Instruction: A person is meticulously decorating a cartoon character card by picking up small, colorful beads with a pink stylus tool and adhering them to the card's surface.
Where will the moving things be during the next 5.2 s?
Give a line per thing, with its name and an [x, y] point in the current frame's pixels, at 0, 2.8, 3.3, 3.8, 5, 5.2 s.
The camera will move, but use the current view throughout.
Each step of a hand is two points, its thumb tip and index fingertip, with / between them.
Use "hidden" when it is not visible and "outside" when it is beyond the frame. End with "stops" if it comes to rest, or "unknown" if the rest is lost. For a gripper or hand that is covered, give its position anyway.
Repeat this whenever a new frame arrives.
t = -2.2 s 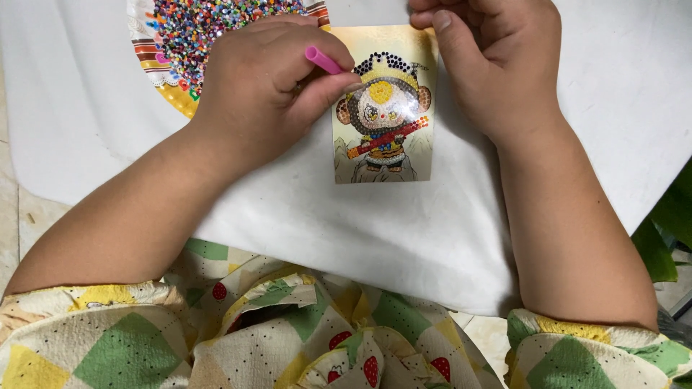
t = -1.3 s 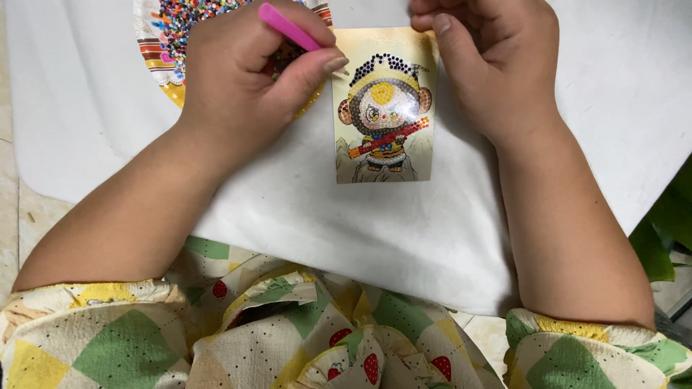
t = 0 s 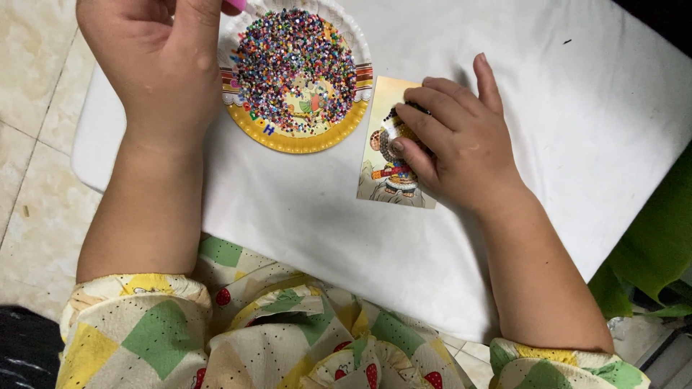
pink stylus pen: [237, 4] hidden hidden hidden [317, 13] outside
right hand: [398, 133]/[399, 112] [432, 109]/[433, 61] [429, 108]/[434, 59] [438, 99]/[439, 51] [458, 89]/[453, 58] [458, 88]/[453, 58]

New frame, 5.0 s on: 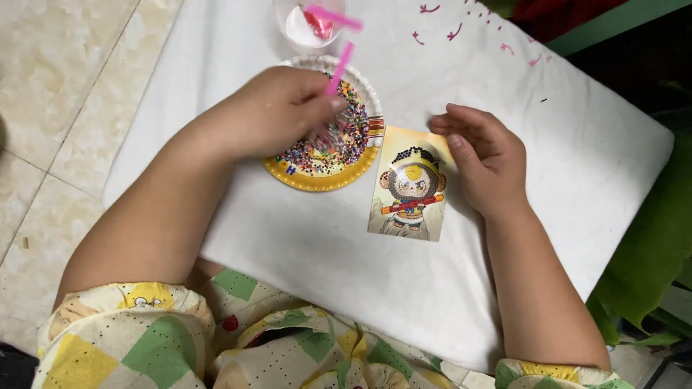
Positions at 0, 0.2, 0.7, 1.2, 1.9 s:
pink stylus pen: [337, 73] [295, 48] [292, 53] [276, 57] [293, 67]
left hand: [342, 104]/[320, 124] [308, 55]/[308, 85] [304, 60]/[292, 90] [292, 89]/[296, 99] [305, 69]/[296, 91]

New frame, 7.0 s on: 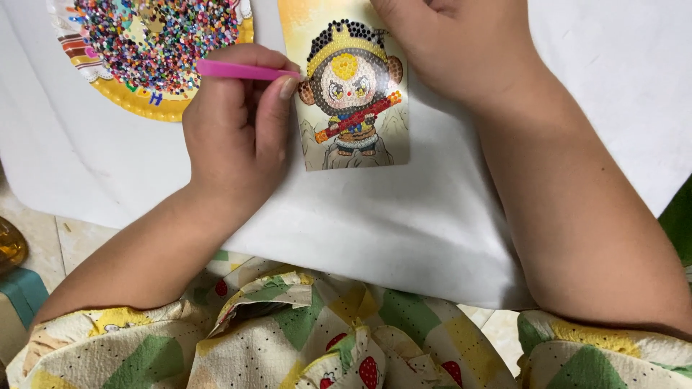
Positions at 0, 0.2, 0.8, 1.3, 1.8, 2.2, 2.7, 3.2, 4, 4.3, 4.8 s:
pink stylus pen: [251, 71] [238, 83] outside outside outside outside outside outside outside stops
paper plate of colorful beads: [155, 27] [155, 27] [155, 27] [179, 11] [199, 18] [209, 19] stops
left hand: [283, 77]/[280, 66] [272, 84]/[274, 68] outside outside outside outside outside/[211, 24] outside/[210, 22] outside/[232, 28] outside/[229, 30] outside/[225, 35]
right hand: outside/[433, 11] outside outside outside stops

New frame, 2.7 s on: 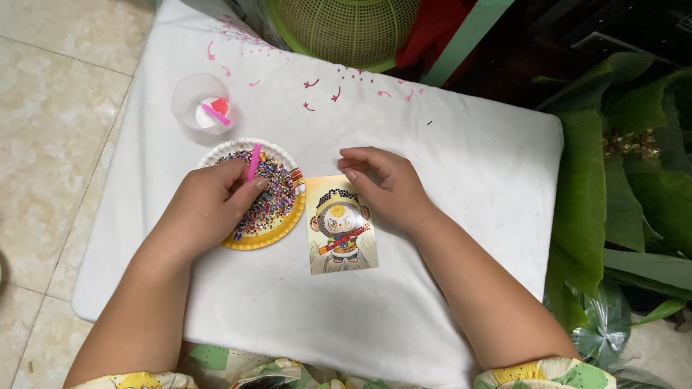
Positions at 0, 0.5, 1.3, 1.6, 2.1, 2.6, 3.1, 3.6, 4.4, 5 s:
pink stylus pen: [253, 166] [251, 167] [249, 174] [250, 175] [250, 174] [249, 174] [249, 175] [243, 171] [186, 142] [191, 149]
left hand: [256, 183]/[252, 197] [254, 180]/[252, 196] [258, 181]/[264, 198] [258, 183]/[262, 200] [256, 183]/[259, 202] [255, 179]/[259, 198] [257, 179]/[257, 204] [253, 175]/[254, 198] [204, 144]/[214, 156] [209, 163]/[206, 158]

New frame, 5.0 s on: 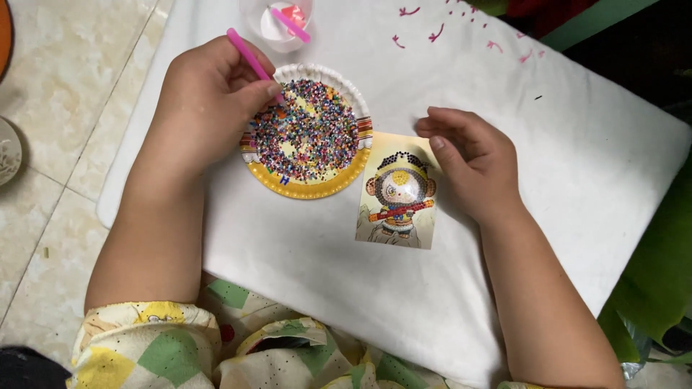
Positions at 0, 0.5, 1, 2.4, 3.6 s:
pink stylus pen: [256, 66] [261, 72] [258, 68] [368, 152] [369, 155]
left hand: [273, 89]/[272, 81] [277, 93]/[275, 85] [278, 91]/[273, 84] [382, 168]/[373, 159] [383, 172]/[373, 160]

